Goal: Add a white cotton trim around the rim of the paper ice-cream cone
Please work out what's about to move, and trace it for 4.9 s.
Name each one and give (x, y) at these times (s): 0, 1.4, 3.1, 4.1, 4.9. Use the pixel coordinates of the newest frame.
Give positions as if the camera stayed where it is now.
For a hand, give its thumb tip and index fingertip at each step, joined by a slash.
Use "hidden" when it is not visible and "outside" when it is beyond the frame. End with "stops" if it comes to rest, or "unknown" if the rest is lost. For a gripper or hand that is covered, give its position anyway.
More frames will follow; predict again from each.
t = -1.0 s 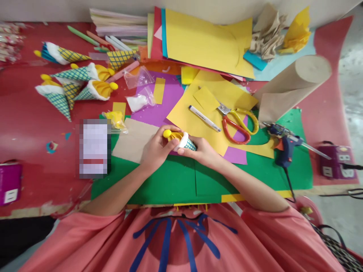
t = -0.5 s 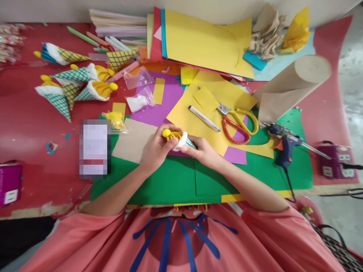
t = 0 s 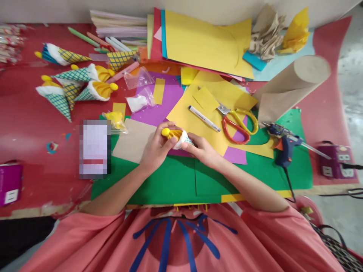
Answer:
left hand: (175, 138)/(174, 123) (176, 137)/(176, 127) (172, 134)/(172, 123) (174, 136)/(174, 128) (169, 131)/(171, 125)

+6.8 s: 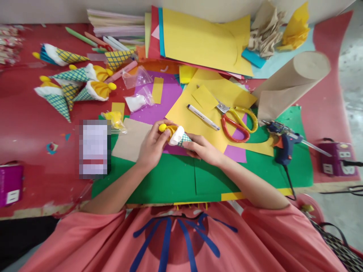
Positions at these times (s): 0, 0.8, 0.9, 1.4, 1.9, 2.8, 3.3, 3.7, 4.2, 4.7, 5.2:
right hand: (180, 142)/(180, 146) (173, 150)/(171, 148) (173, 150)/(170, 146) (171, 152)/(175, 148) (175, 149)/(173, 148) (174, 152)/(177, 145) (173, 155)/(170, 144) (173, 154)/(171, 141) (176, 148)/(176, 139) (177, 143)/(177, 141) (174, 147)/(180, 140)

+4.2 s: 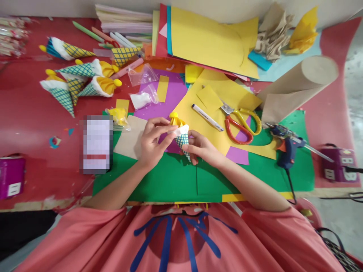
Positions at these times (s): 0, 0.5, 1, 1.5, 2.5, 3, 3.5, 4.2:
left hand: (174, 134)/(176, 127) (174, 133)/(175, 127) (175, 132)/(174, 126) (172, 131)/(173, 124) (174, 130)/(168, 121) (176, 135)/(170, 123) (179, 140)/(173, 122) (177, 136)/(174, 116)
right hand: (180, 147)/(180, 138) (182, 143)/(180, 140) (179, 146)/(184, 139) (183, 141)/(188, 134) (180, 148)/(187, 130) (181, 144)/(181, 126) (181, 146)/(183, 122) (184, 146)/(184, 123)

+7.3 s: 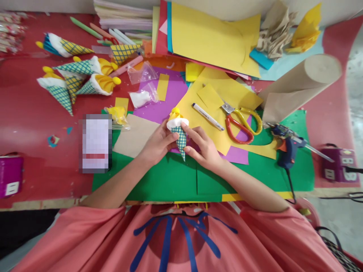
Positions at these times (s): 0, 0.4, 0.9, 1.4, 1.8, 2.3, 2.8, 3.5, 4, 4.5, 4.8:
left hand: (180, 133)/(180, 121) (181, 134)/(180, 122) (182, 135)/(183, 123) (180, 133)/(182, 121) (180, 132)/(182, 121) (180, 137)/(181, 125) (180, 136)/(182, 125) (180, 134)/(183, 122) (172, 126)/(179, 113) (169, 128)/(179, 123) (168, 125)/(180, 122)
right hand: (184, 149)/(178, 124) (195, 141)/(190, 121) (184, 149)/(179, 125) (186, 148)/(180, 124) (187, 148)/(179, 127) (189, 146)/(182, 125) (185, 151)/(178, 128) (185, 153)/(177, 132) (183, 153)/(183, 131) (182, 152)/(178, 128) (183, 151)/(178, 127)

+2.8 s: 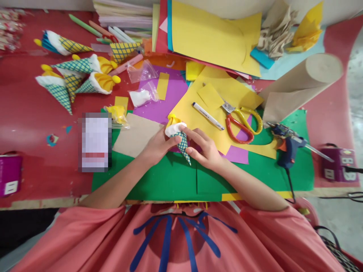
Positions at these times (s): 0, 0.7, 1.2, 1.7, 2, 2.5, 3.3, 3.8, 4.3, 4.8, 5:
left hand: (180, 136)/(182, 124) (180, 133)/(183, 121) (172, 125)/(179, 112) (169, 127)/(179, 122) (168, 124)/(180, 121) (166, 123)/(178, 121) (169, 123)/(181, 120) (168, 122)/(177, 122) (171, 124)/(179, 122) stops

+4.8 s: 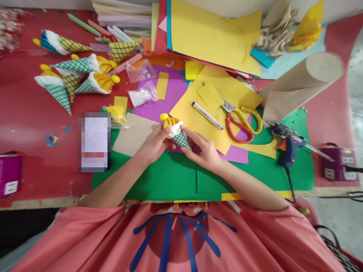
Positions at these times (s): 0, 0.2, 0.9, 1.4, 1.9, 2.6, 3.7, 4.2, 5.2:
right hand: (182, 149)/(178, 127) (183, 148)/(178, 130) (183, 148)/(179, 126) (184, 146)/(180, 133) (183, 148)/(189, 127) (185, 145)/(185, 130) (186, 144)/(188, 125) stops

